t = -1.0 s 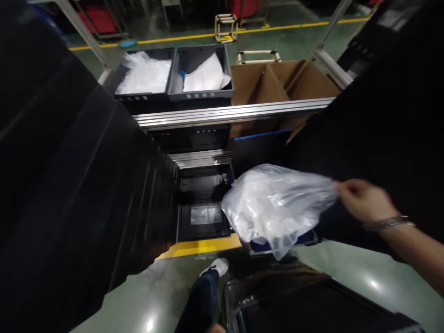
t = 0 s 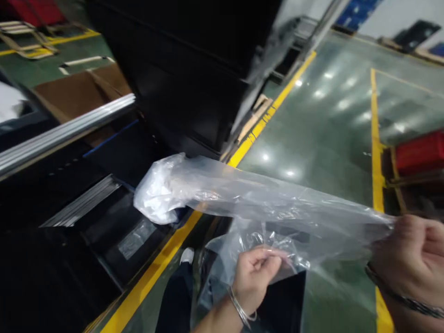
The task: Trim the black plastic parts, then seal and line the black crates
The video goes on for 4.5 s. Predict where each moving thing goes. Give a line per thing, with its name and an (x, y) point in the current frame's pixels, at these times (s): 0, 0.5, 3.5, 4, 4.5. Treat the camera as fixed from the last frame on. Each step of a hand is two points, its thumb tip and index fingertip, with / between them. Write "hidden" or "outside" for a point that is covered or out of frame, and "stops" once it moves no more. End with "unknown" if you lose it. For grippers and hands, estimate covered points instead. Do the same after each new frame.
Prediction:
clear plastic liner bag: (284, 217) (250, 265) (260, 271) (264, 245) (268, 224)
left hand: (279, 261)/(284, 256) (295, 327)/outside (222, 209)/(224, 210) unknown
right hand: (401, 226)/(393, 243) outside (311, 260)/(313, 260) unknown

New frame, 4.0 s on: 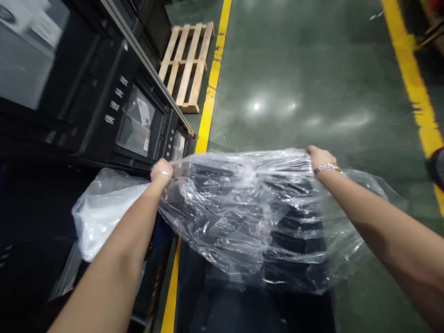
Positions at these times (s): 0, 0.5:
clear plastic liner bag: (250, 240) (247, 206)

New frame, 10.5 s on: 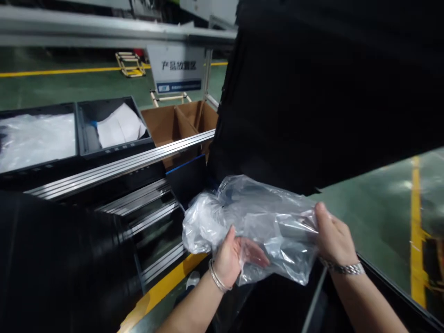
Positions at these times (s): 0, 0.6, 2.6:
clear plastic liner bag: (267, 227) outside outside
right hand: (310, 202)/(306, 223) outside outside

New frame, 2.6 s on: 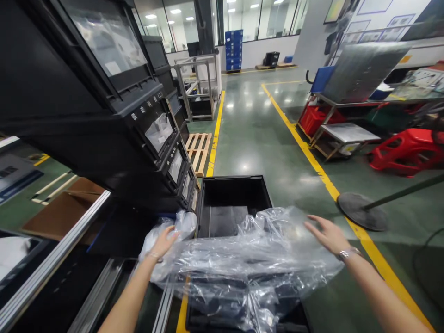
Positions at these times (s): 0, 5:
right hand: (303, 225)/(305, 224) outside

